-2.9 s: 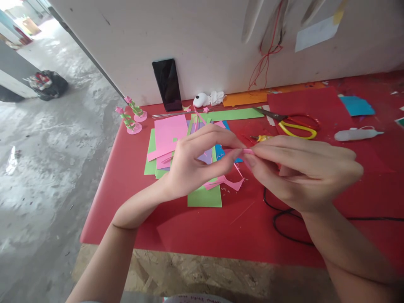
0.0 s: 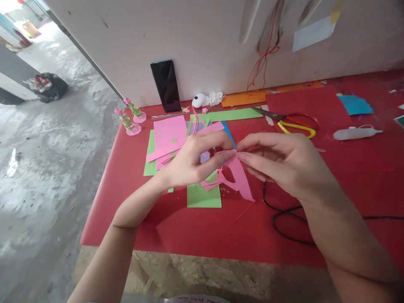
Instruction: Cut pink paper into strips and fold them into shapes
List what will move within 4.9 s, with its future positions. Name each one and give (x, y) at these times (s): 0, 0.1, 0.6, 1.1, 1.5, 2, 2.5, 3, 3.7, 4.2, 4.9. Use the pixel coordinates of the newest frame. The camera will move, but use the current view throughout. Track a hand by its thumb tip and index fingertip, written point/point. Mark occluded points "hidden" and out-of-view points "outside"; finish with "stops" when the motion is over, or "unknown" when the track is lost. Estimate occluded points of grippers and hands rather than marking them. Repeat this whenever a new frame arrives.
folded pink paper strip: (239, 171) (235, 174) (232, 168) (229, 174) (235, 170) (235, 175) (237, 177) (243, 180) (244, 186) (242, 174) (236, 170)
left hand: (235, 151)/(224, 163) (234, 153)/(222, 165) (248, 151)/(219, 165) (242, 155)/(231, 168) (253, 151)/(232, 163) (245, 148)/(219, 167) (241, 151)/(219, 170) (239, 148)/(220, 168) (237, 146)/(220, 168) (252, 151)/(229, 170) (243, 147)/(229, 164)
right hand: (235, 154)/(235, 158) (232, 156)/(235, 163) (240, 148)/(240, 165) (244, 151)/(246, 171) (241, 152)/(245, 168) (238, 157)/(252, 177) (231, 154)/(241, 177) (229, 155)/(245, 180) (239, 154)/(267, 186) (248, 140)/(250, 168) (251, 140)/(252, 165)

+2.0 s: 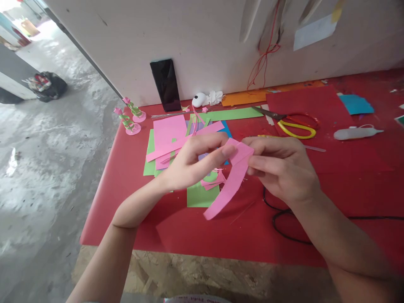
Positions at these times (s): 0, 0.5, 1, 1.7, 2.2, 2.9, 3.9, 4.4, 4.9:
folded pink paper strip: (235, 175) (237, 177) (243, 180) (244, 186) (242, 174) (236, 170) (238, 165) (235, 168) (243, 168)
left hand: (246, 147)/(219, 167) (241, 151)/(219, 170) (239, 148)/(220, 168) (238, 146)/(220, 167) (252, 151)/(229, 170) (244, 147)/(229, 163) (245, 152)/(228, 160) (237, 147)/(219, 164) (240, 169)/(231, 150)
right hand: (238, 157)/(252, 177) (231, 154)/(241, 177) (229, 155)/(245, 180) (239, 154)/(267, 186) (248, 140)/(251, 168) (251, 139)/(252, 165) (248, 134)/(257, 158) (236, 143)/(252, 166) unknown

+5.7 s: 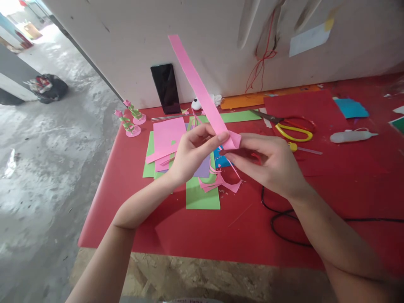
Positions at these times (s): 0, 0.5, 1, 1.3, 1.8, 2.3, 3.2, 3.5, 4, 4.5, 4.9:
folded pink paper strip: (205, 99) (210, 105) (199, 102) (199, 102) (209, 113) (210, 111) (273, 95) (282, 131) (301, 125) (269, 117) (260, 120)
left hand: (231, 132)/(221, 143) (235, 136)/(223, 146) (234, 134)/(226, 146) (233, 134)/(228, 146) (233, 132)/(221, 146) (241, 143)/(223, 154) (236, 145)/(246, 138) (236, 149)/(247, 150) (237, 142)/(228, 151) (242, 151)/(226, 173) (244, 153)/(230, 165)
right hand: (226, 152)/(229, 163) (220, 150)/(241, 171) (222, 149)/(242, 171) (225, 147)/(241, 170) (230, 143)/(228, 164) (223, 154)/(235, 171) (226, 141)/(248, 169) (219, 151)/(244, 173) (234, 144)/(238, 165) (233, 155)/(239, 171) (235, 145)/(238, 165)

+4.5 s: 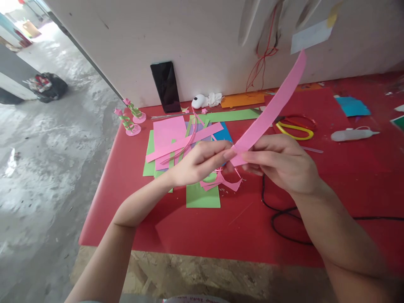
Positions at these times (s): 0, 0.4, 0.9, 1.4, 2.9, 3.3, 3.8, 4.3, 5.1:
folded pink paper strip: (270, 114) (261, 117) (276, 100) (187, 109) (203, 117) (204, 114) (193, 148) (286, 134) (292, 84)
left hand: (242, 149)/(226, 171) (244, 151)/(230, 163) (243, 149)/(227, 163) (247, 155)/(218, 165) (235, 140)/(235, 142) (238, 145)/(235, 144) (231, 142)/(237, 139) (235, 153)/(248, 147) (235, 145)/(239, 152)
right hand: (234, 153)/(240, 169) (236, 143)/(238, 163) (243, 140)/(237, 151) (244, 149)/(242, 162) (234, 148)/(253, 167) (235, 151)/(251, 171) (231, 145)/(245, 164) unknown

